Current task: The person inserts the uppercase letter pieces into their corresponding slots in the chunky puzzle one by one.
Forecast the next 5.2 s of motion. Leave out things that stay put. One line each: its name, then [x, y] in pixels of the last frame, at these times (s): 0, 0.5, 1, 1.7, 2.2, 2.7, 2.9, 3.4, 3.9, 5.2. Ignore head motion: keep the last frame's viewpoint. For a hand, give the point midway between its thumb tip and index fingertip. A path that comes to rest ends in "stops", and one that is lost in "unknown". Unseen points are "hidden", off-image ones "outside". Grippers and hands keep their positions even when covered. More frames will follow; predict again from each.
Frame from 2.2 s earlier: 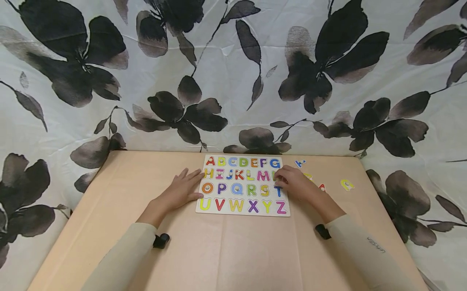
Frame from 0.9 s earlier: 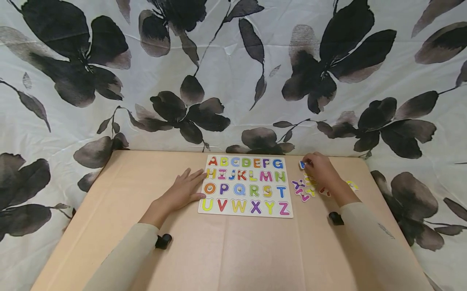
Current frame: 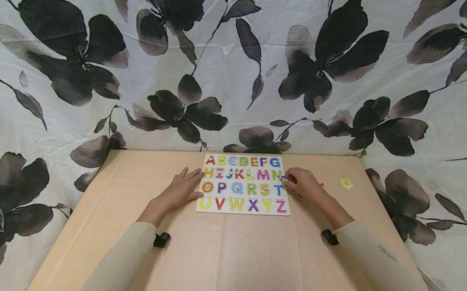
blue letter T piece: [284, 179] [277, 185] [278, 186] stops
yellow letter U piece: [347, 184] [347, 184] [347, 184] [346, 183] [344, 183] [344, 181] [337, 178] [301, 173] [263, 181] [204, 202]
right hand: [284, 184] [276, 190] [276, 190] [318, 179] [347, 180] [347, 181] [340, 179] [303, 175] [262, 181] [200, 201]

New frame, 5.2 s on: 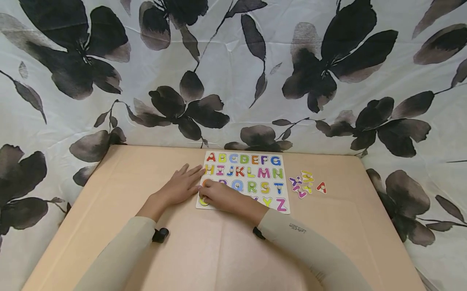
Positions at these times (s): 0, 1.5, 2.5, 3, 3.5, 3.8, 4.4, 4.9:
red letter V piece: [321, 188] [321, 188] [321, 190] [322, 192] [303, 189] [281, 190] [241, 195] [219, 201]
right hand: [201, 199] [238, 195] [319, 192] [323, 192] [302, 190] [281, 192] [238, 198] [217, 201]

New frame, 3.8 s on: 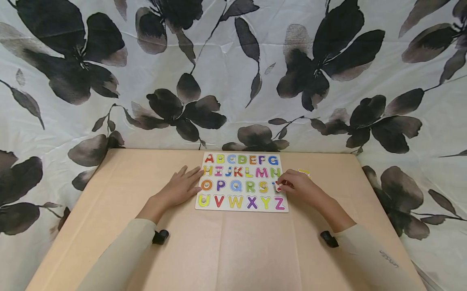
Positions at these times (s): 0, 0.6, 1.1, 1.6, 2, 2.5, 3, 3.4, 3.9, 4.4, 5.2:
red letter V piece: [279, 187] [240, 193] [218, 200] stops
orange-yellow letter W piece: [305, 172] [305, 172] [305, 172] [305, 172] [305, 172] [305, 172] [304, 173] [303, 174] [302, 173] [290, 175] [251, 189]
right hand: [279, 188] [238, 196] [217, 200] [214, 201] [215, 197] [246, 183] [288, 173] [302, 173] [305, 174] [294, 176] [251, 193]

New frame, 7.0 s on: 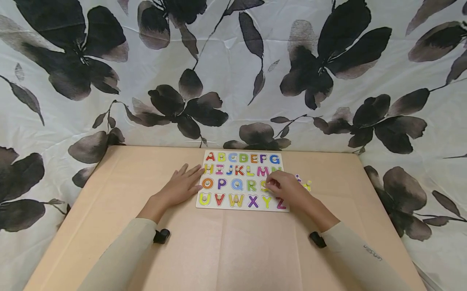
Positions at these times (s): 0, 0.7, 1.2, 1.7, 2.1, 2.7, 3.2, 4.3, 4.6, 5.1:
purple letter X piece: [298, 178] [294, 180] [292, 180] [276, 182] [262, 192] [252, 201] stops
right hand: [265, 186] [295, 179] [293, 179] [274, 182] [259, 192] [249, 202] [252, 199] [306, 186] stops

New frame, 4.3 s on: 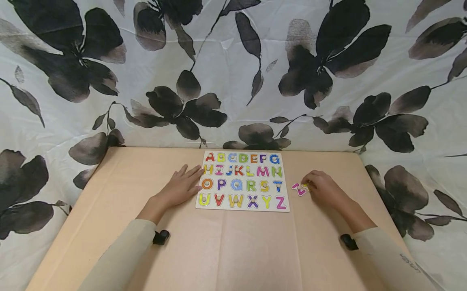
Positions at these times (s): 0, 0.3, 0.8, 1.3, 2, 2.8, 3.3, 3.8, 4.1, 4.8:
yellow-green letter Y piece: [306, 186] [307, 187] [302, 186] [283, 191] [267, 198] stops
pink letter Z piece: [299, 189] [299, 189] [299, 189] [299, 189] [299, 189] [298, 188] [297, 188] [296, 187] [288, 193] [281, 203]
right hand: [306, 185] [307, 186] [304, 187] [286, 194] [266, 204] [282, 195] [297, 191] [295, 190] [288, 194] [279, 206]

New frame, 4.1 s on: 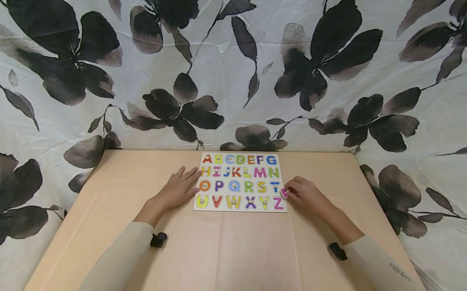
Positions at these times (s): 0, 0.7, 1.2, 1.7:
pink letter Z piece: [285, 193] [278, 203] stops
right hand: [285, 194] [276, 206] stops

